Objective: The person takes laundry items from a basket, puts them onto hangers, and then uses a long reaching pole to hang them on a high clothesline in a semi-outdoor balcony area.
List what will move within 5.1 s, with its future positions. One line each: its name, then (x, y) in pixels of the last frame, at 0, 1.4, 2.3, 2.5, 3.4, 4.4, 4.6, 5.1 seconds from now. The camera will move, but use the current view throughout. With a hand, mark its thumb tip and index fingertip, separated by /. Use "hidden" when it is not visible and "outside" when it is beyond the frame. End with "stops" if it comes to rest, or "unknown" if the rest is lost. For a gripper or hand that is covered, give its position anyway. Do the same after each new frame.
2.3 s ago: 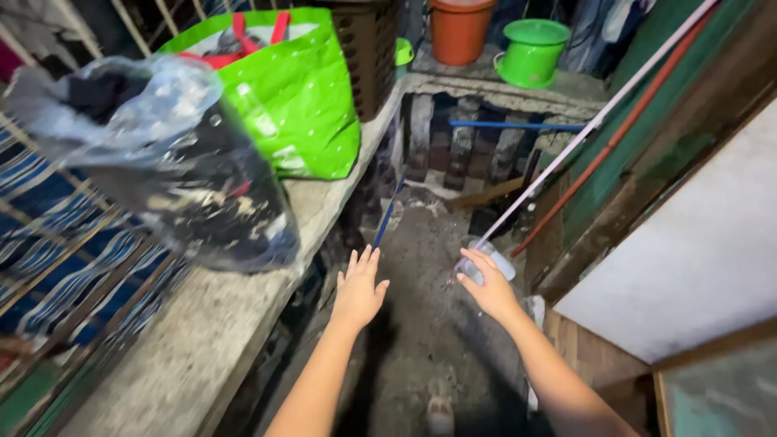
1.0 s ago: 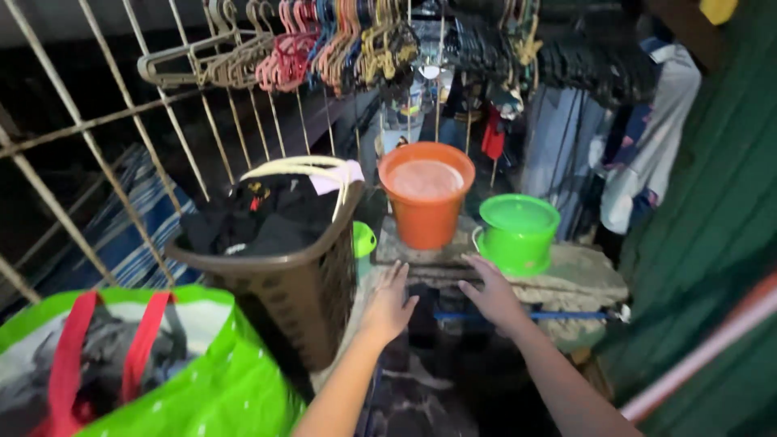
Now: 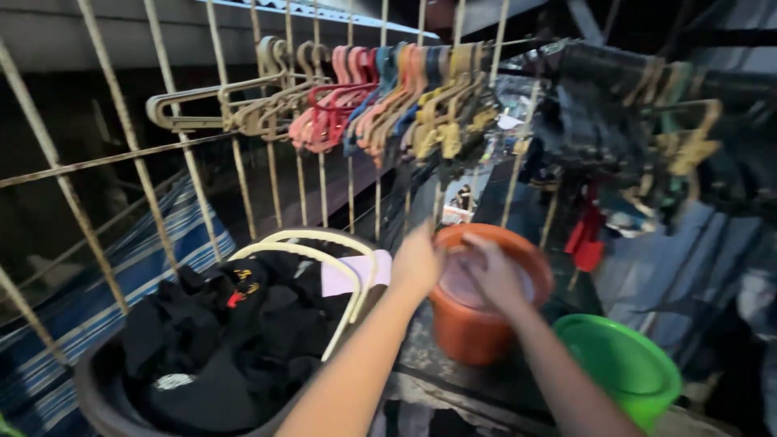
bunch of beige plastic hangers: (221, 103) (243, 79) (224, 64) (190, 73) (104, 184) hidden hidden hidden
left hand: (444, 241)/(434, 224) (158, 65)/(157, 62) (122, 62)/(125, 60) (62, 84)/(67, 84) outside unknown
right hand: (462, 263)/(469, 238) (216, 136)/(217, 117) (205, 127)/(210, 94) (194, 127)/(196, 84) outside/(68, 197) unknown

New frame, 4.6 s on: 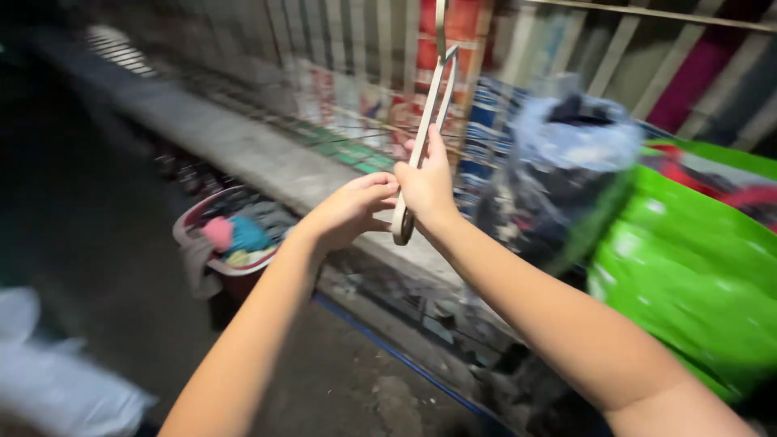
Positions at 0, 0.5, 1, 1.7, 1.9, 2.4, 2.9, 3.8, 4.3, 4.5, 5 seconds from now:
bunch of beige plastic hangers: (427, 127) (230, 145) (163, 166) (116, 132) (171, 131) (251, 53) (274, 1) (273, 9) hidden hidden hidden
black garment with white grid lines: (233, 204) (233, 204) (233, 204) (233, 204) (233, 204) (233, 204) (233, 204) (233, 204) (233, 204) (233, 204) (172, 237)
left hand: (394, 185)/(408, 185) (212, 198)/(214, 192) (134, 182)/(133, 185) (122, 112)/(129, 115) (173, 113)/(183, 117) (244, 87)/(244, 65) (258, 34)/(270, 9) (206, 128)/(216, 99) (155, 238)/(171, 214) (145, 255)/(157, 231) (144, 256)/(149, 255)
right hand: (401, 167)/(432, 122) (259, 181)/(242, 147) (235, 187)/(204, 168) (203, 132)/(193, 119) (222, 132)/(221, 120) (300, 61)/(301, 52) (325, 15)/(324, 11) (255, 107)/(241, 80) (192, 228)/(194, 207) (180, 256)/(187, 237) (141, 261)/(149, 244)

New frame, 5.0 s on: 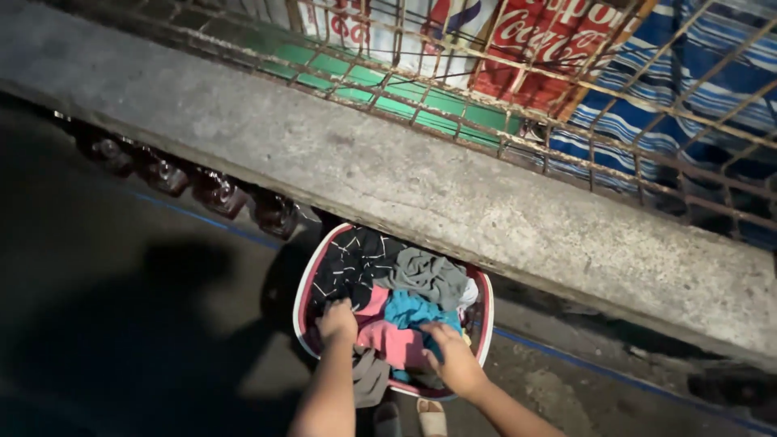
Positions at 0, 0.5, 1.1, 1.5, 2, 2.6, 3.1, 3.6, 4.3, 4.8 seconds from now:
yellow cloth with blue flowers: (537, 337) (537, 337) (537, 337) (537, 337) (537, 337) (537, 337) (537, 337) (461, 330) (469, 331) (448, 298)
black garment with white grid lines: (350, 267) (389, 286) (434, 345) (472, 322) (470, 311) (410, 290) (386, 301) (367, 373) stops
teal garment: (419, 313) (419, 313) (419, 313) (419, 313) (419, 313) (419, 313) (436, 311) (405, 313) (386, 296) (386, 296)
pink garment: (388, 337) (388, 337) (388, 337) (388, 337) (388, 337) (388, 337) (403, 341) (397, 374) stops
left hand: (349, 309)/(347, 303) (359, 293)/(357, 281) (363, 338)/(378, 289) (449, 324)/(454, 301) (367, 305)/(368, 294) (397, 312)/(391, 285) (378, 300)/(375, 269) (380, 318)/(374, 313) (402, 329)/(428, 291) (414, 291)/(417, 283)
right hand: (426, 353)/(423, 326) (403, 325)/(412, 269) (461, 340)/(452, 319) (483, 346)/(497, 286) (491, 307)/(493, 292) (408, 321)/(406, 302) (423, 330)/(434, 322) (428, 351)/(432, 335) (436, 325)/(433, 330) (469, 342)/(494, 329)

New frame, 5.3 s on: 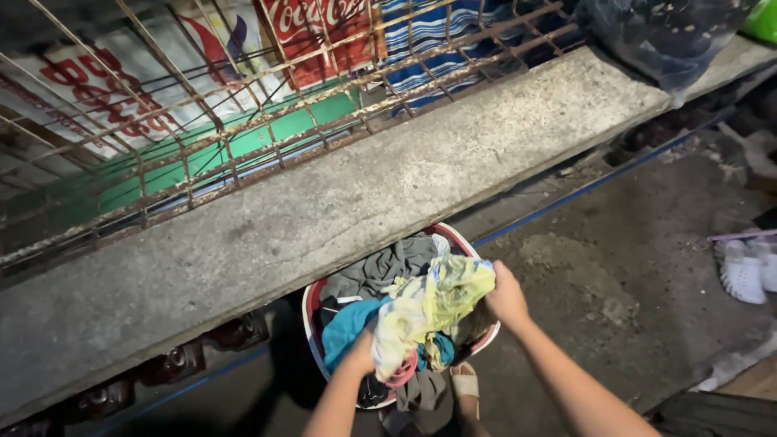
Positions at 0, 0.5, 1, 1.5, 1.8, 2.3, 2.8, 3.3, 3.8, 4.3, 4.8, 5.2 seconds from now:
yellow cloth with blue flowers: (431, 303) (432, 288) (369, 303) (359, 321) (325, 268) (378, 314) (382, 251) (420, 306) (427, 325) (494, 283) (460, 282) (481, 282)
left hand: (406, 337)/(398, 307) (405, 322)/(406, 300) (321, 286)/(347, 272) (293, 302)/(320, 281) (281, 283)/(318, 258) (324, 258)/(367, 244) (356, 212)/(374, 196) (383, 344)/(361, 314) (384, 257)/(379, 246) (388, 249)/(378, 234) (277, 274)/(269, 257) (338, 336)/(336, 321)
right hand: (480, 276)/(489, 274) (405, 262)/(405, 240) (432, 293)/(432, 258) (432, 310)/(445, 276) (430, 330)/(454, 315) (436, 274)/(438, 236) (449, 197)/(435, 180) (430, 223)/(432, 215) (450, 204)/(444, 197) (550, 122)/(524, 111) (585, 142)/(575, 121) (570, 139)/(559, 130)

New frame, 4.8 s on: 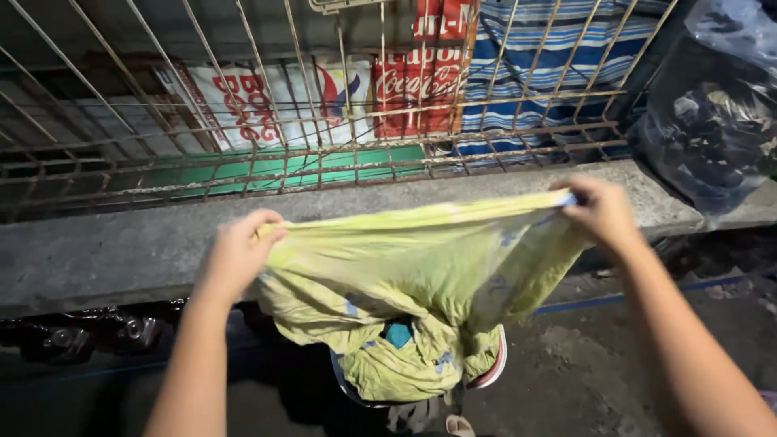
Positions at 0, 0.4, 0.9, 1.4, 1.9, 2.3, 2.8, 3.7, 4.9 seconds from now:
yellow cloth with blue flowers: (419, 279) (448, 305) (412, 287) (425, 305) (432, 297) (420, 311) (447, 297) (433, 296) (425, 332)
left hand: (281, 239)/(280, 226) (315, 327)/(318, 315) (279, 242)/(282, 236) (279, 296)/(276, 291) (264, 252)/(267, 253) (417, 263)/(406, 244) (272, 313)/(278, 303) (194, 328)/(198, 326) (393, 296)/(403, 279)
right hand: (565, 208)/(558, 188) (560, 209)/(551, 199) (562, 224)/(556, 216) (602, 236)/(600, 229) (634, 246)/(629, 222) (446, 224)/(442, 231) (657, 173)/(639, 180) (678, 188)/(661, 201) (444, 281)/(449, 273)

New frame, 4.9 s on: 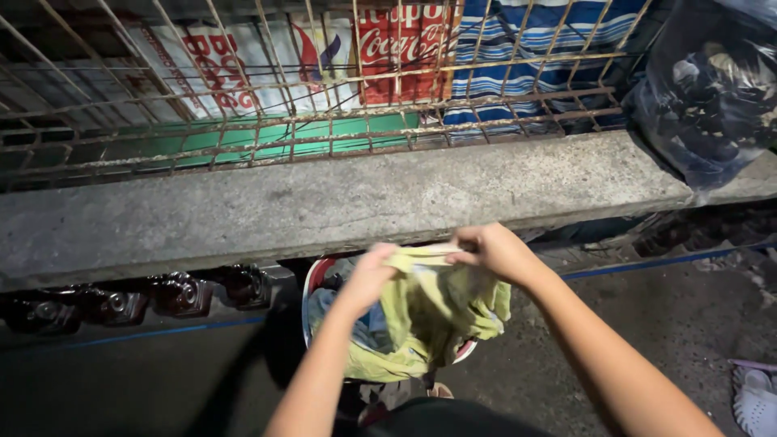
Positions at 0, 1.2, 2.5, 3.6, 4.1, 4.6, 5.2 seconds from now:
yellow cloth with blue flowers: (425, 310) (402, 287) (424, 274) (372, 184) (256, 209) (408, 272) (407, 256)
left hand: (393, 271)/(403, 253) (294, 271)/(306, 239) (418, 259)/(408, 206) (173, 140)/(140, 106) (10, 49)/(59, 19) (378, 244)/(414, 227) (421, 219)/(428, 202)
right hand: (448, 259)/(453, 250) (521, 257)/(525, 248) (424, 218)/(424, 202) (510, 156)/(500, 131) (398, 300)/(394, 276) (435, 294)/(412, 278) (478, 161)/(481, 147)

